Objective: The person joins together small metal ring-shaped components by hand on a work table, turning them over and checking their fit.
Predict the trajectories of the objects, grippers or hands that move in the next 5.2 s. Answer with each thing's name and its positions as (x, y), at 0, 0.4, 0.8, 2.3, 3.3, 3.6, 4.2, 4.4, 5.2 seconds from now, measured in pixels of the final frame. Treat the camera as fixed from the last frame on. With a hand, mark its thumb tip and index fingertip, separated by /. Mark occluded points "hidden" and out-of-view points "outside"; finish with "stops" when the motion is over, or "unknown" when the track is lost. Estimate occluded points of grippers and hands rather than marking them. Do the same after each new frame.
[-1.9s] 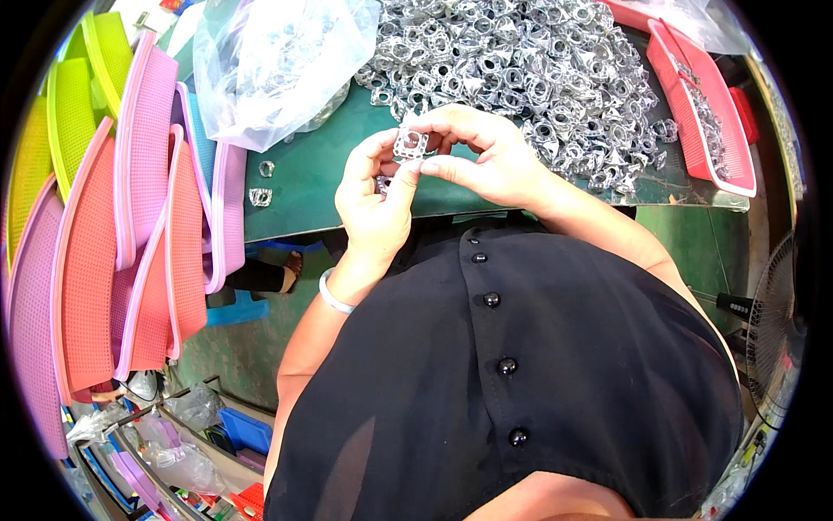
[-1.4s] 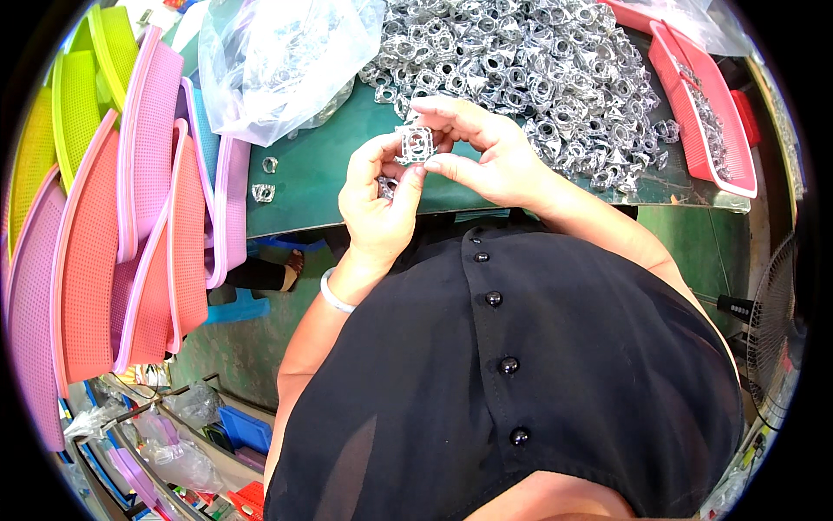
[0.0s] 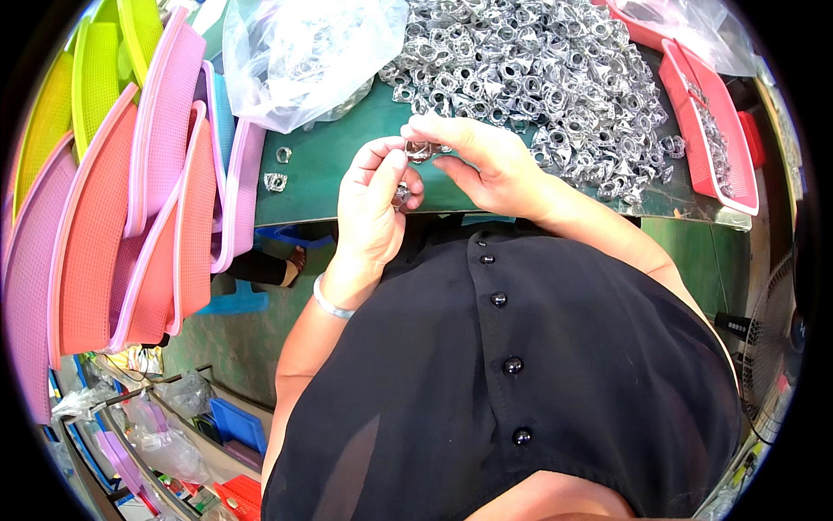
silver square metal ring: (418, 148) (412, 155) (417, 166) hidden hidden hidden hidden hidden hidden
silver square metal ring: (400, 195) (396, 204) (418, 184) hidden hidden hidden hidden hidden hidden
left hand: (396, 153)/(403, 143) (401, 173)/(393, 141) (386, 144)/(414, 144) (350, 148)/(382, 153) (390, 164)/(408, 167) (373, 171)/(390, 173) (366, 182)/(382, 183) (328, 217)/(344, 213) (191, 322)/(178, 302)
right hand: (445, 160)/(416, 119) (432, 174)/(409, 110) (425, 184)/(392, 153) outside/(359, 2) (477, 95)/(461, 68) (475, 90)/(464, 72) (464, 109)/(450, 90) stops

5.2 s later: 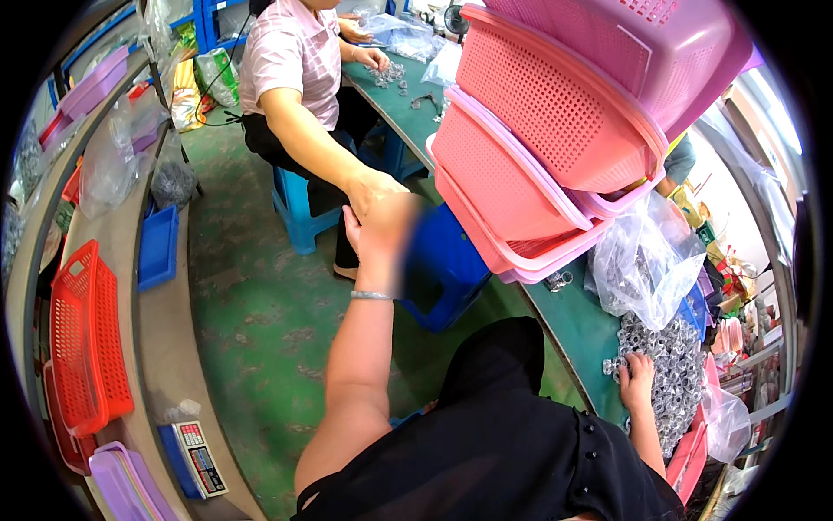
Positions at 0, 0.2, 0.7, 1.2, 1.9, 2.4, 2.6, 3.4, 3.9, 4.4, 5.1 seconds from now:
silver square metal ring: hidden hidden hidden (474, 302) (586, 355) (638, 379) (647, 379) stops
silver square metal ring: hidden hidden hidden (459, 311) (592, 368) (614, 390) (627, 392) (626, 390) (628, 389) (630, 386) (637, 376)
left hand: (350, 203)/(378, 185) (362, 209)/(384, 193) (383, 221)/(409, 212) (436, 281)/(469, 268) (598, 337)/(614, 335) (634, 363)/(634, 373) (648, 373)/(646, 374) (644, 368)/(644, 375) (646, 376)/(646, 375) (645, 378)/(648, 373) (643, 391)/(652, 372)
right hand: (623, 371)/(628, 358) (623, 369)/(628, 357) (624, 370)/(629, 356) (618, 369)/(625, 354) (604, 379)/(619, 359) (640, 388)/(651, 367) (645, 395)/(660, 372) (643, 399)/(654, 380) (645, 398)/(658, 381) (646, 393)/(651, 376) (642, 399)/(663, 376)

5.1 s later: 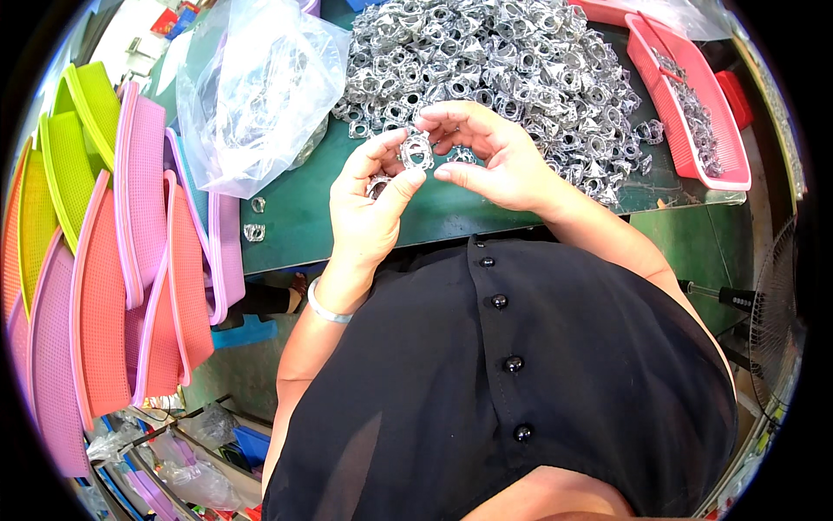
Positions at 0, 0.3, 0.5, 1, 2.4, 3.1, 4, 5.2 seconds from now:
silver square metal ring: (415, 151) (418, 154) (417, 153) (419, 151) (440, 167) (454, 158) (454, 158) (463, 152)
silver square metal ring: hidden hidden hidden hidden (399, 179) (404, 155) (401, 157) (414, 153)
silver square metal ring: (379, 188) (381, 189) (383, 189) (386, 193) (404, 205) (394, 205) (394, 208) (400, 209)
left hand: (420, 175)/(403, 134) (423, 179)/(402, 134) (423, 175)/(400, 128) (398, 161)/(397, 135) (356, 139)/(415, 135) (377, 158)/(401, 149) (374, 162)/(402, 151) (395, 164)/(415, 153)
right hand: (444, 172)/(424, 113) (441, 173)/(418, 115) (439, 172)/(417, 117) (432, 166)/(417, 118) (407, 190)/(402, 176) (416, 176)/(423, 172) (421, 180)/(424, 164) (430, 165)/(429, 150)

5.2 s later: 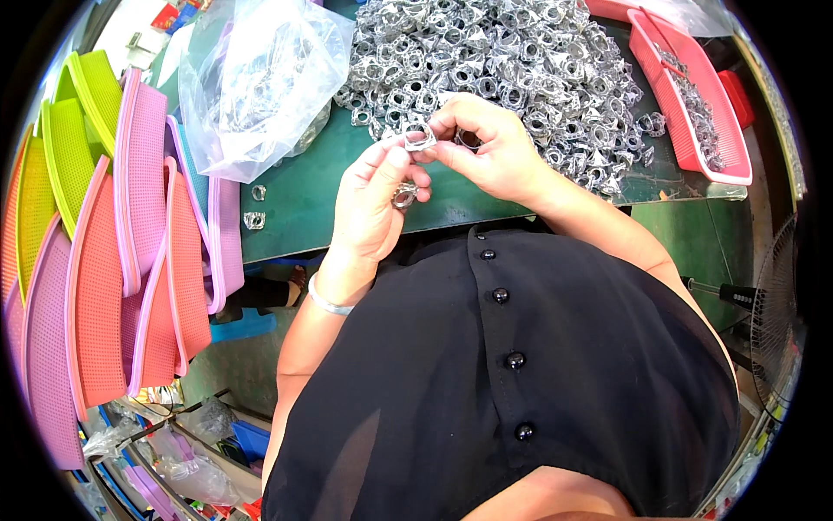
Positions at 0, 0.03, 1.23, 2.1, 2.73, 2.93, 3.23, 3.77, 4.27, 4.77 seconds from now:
silver square metal ring: (467, 138) (467, 138) (471, 141) (461, 144) (464, 164) (462, 163) (463, 163) stops
silver square metal ring: (418, 138) (419, 140) (422, 142) (434, 126) (445, 162) stops
silver square metal ring: (404, 194) (403, 194) hidden (399, 170) (395, 157) (399, 154) (408, 157) stops
left hand: (399, 149)/(419, 138) (402, 150)/(419, 137) (418, 167)/(409, 121) (364, 140)/(393, 120) (377, 162)/(380, 109) (382, 160)/(381, 107) (394, 163)/(391, 110) (390, 160)/(397, 125) (385, 162)/(404, 146) (392, 165)/(402, 144)
right hand: (434, 151)/(432, 135) (435, 150)/(433, 134) (435, 157)/(420, 122) (460, 119)/(438, 109) (432, 180)/(413, 140) (423, 186)/(406, 140) (423, 178)/(409, 139) stops

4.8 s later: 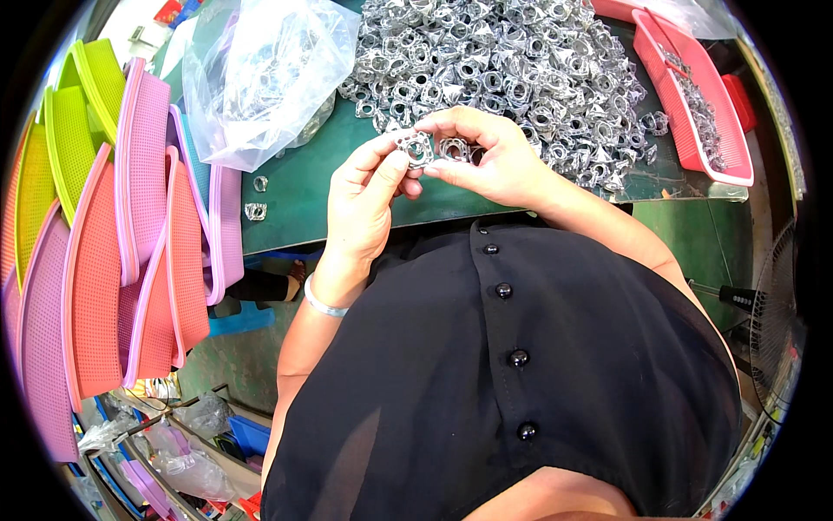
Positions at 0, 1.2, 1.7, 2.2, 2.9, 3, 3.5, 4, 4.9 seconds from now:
left hand: (397, 155)/(407, 134) (400, 150)/(400, 127) (416, 155)/(409, 143) (430, 167)/(361, 99) (429, 171)/(364, 104) (426, 167)/(381, 108) (368, 136)/(404, 130) (152, 64)/(166, 56) (408, 179)/(396, 140)
right hand: (434, 171)/(420, 132) (433, 166)/(417, 131) (432, 157)/(422, 134) (440, 159)/(425, 133) (447, 165)/(429, 131) (448, 166)/(430, 129) (390, 202)/(371, 160) (472, 113)/(460, 90) (434, 160)/(422, 150)

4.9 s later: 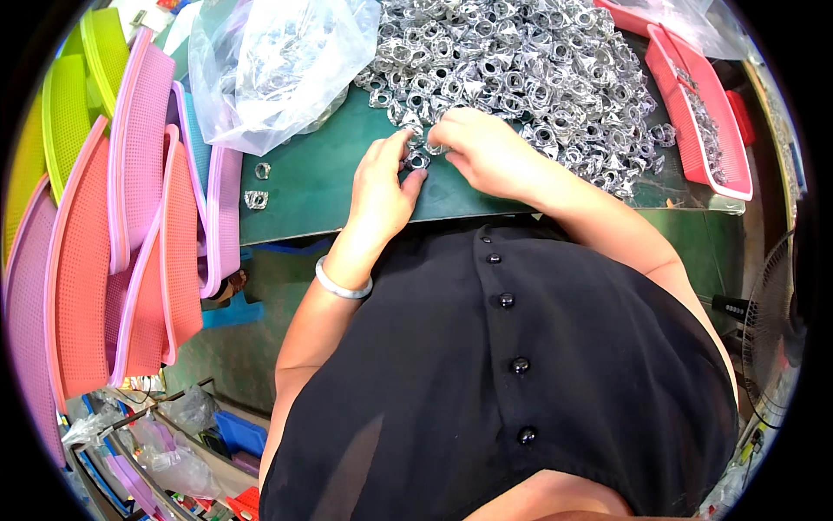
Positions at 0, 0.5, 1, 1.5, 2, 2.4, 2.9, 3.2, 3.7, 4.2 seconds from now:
silver square metal ring: (436, 146) (452, 136) (463, 126) hidden hidden hidden hidden hidden hidden hidden
silver square metal ring: (416, 160) (416, 160) (416, 160) (416, 160) (423, 139) (440, 143) (449, 136) (450, 136) stops
left hand: (420, 174)/(411, 133) (445, 164)/(433, 118) (431, 168)/(418, 131) (410, 177)/(387, 144) (414, 145)/(421, 149) (416, 145)/(431, 154) (424, 136)/(441, 150) (422, 135)/(440, 147) (419, 136)/(432, 132) (416, 139)/(430, 133)
right hand: (449, 156)/(438, 144) (466, 136)/(452, 132) (469, 129)/(456, 121) outside (463, 159)/(444, 125) (458, 163)/(428, 130) (457, 164)/(436, 122) (455, 163)/(437, 133) (458, 153)/(445, 133) (462, 150)/(445, 134)

